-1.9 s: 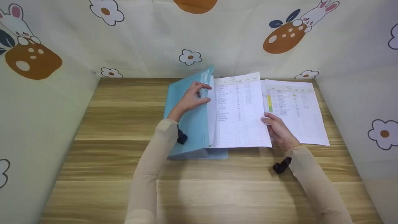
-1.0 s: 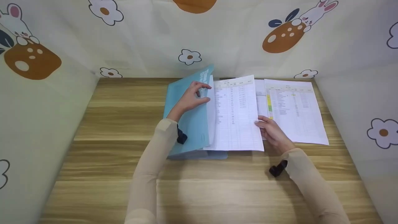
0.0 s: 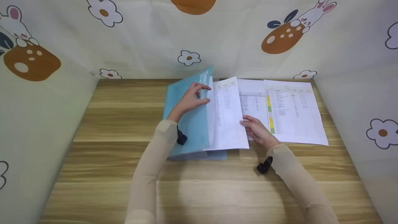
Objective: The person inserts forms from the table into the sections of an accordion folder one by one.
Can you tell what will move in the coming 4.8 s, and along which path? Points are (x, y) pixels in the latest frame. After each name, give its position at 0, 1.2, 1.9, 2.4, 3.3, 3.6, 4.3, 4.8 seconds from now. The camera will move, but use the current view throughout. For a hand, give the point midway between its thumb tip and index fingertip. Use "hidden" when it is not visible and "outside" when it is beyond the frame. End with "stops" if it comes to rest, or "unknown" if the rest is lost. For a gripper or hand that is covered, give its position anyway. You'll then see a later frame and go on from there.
white form with printed list: (228, 114) (222, 115) (220, 115) (219, 115) (216, 115) (214, 116) hidden hidden
right hand: (237, 122) (224, 124) (225, 123) (221, 123) (215, 124) (215, 124) (222, 120) (244, 111)

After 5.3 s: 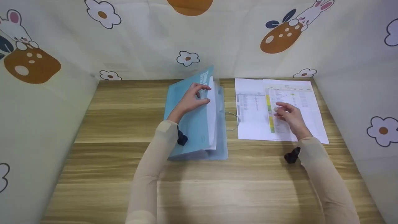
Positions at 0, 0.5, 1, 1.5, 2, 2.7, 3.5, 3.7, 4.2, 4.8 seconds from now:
form with yellow and green stripe: (295, 110) (295, 110) (295, 110) (294, 110) (294, 110) (295, 110) (297, 111) (298, 109) (290, 108) (281, 107)
right hand: (274, 108) (300, 111) (312, 120) stops

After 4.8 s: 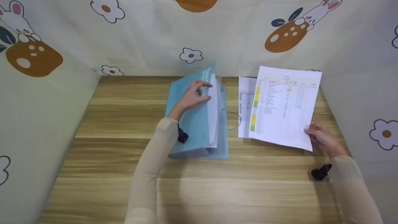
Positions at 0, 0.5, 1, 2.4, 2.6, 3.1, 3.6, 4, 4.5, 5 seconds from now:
form with yellow and green stripe: (284, 107) (272, 109) (265, 107) (256, 112) (256, 113) (253, 118) (252, 119) (252, 123) (247, 120) (241, 117)
right hand: (302, 130) (288, 131) (279, 131) (272, 134) (270, 136) (269, 140) (268, 141) (269, 142) (264, 140) (262, 134)

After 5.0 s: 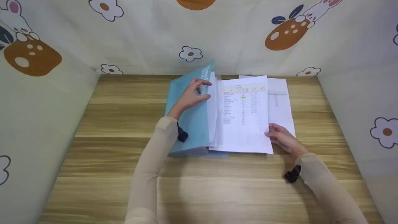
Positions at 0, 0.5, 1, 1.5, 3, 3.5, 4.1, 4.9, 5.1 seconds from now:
form with yellow and green stripe: (241, 115) (237, 112) (235, 111) (233, 112) (227, 113) (225, 114) (225, 115) (221, 115) (220, 115)
right hand: (262, 133) (259, 127) (255, 127) (250, 127) (233, 130) (229, 130) (229, 129) (223, 130) (221, 130)

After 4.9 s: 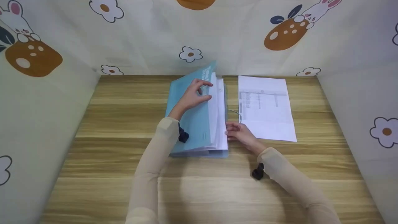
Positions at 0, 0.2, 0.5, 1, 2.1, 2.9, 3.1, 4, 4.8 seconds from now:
right hand: (223, 131) (221, 131) (219, 131) (217, 131) (226, 126) (276, 110) (283, 112) (286, 116) (287, 117)

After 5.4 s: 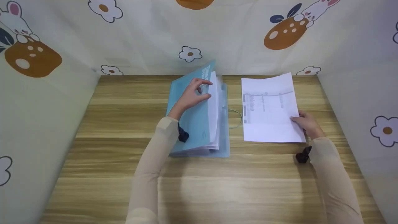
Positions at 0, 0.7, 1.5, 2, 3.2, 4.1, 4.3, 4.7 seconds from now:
white form with gray table: (270, 109) (274, 108) (270, 107) (259, 110) (253, 112) (252, 114) (251, 112) (253, 115)
right hand: (291, 116) (292, 119) (288, 120) (278, 120) (270, 122) stops

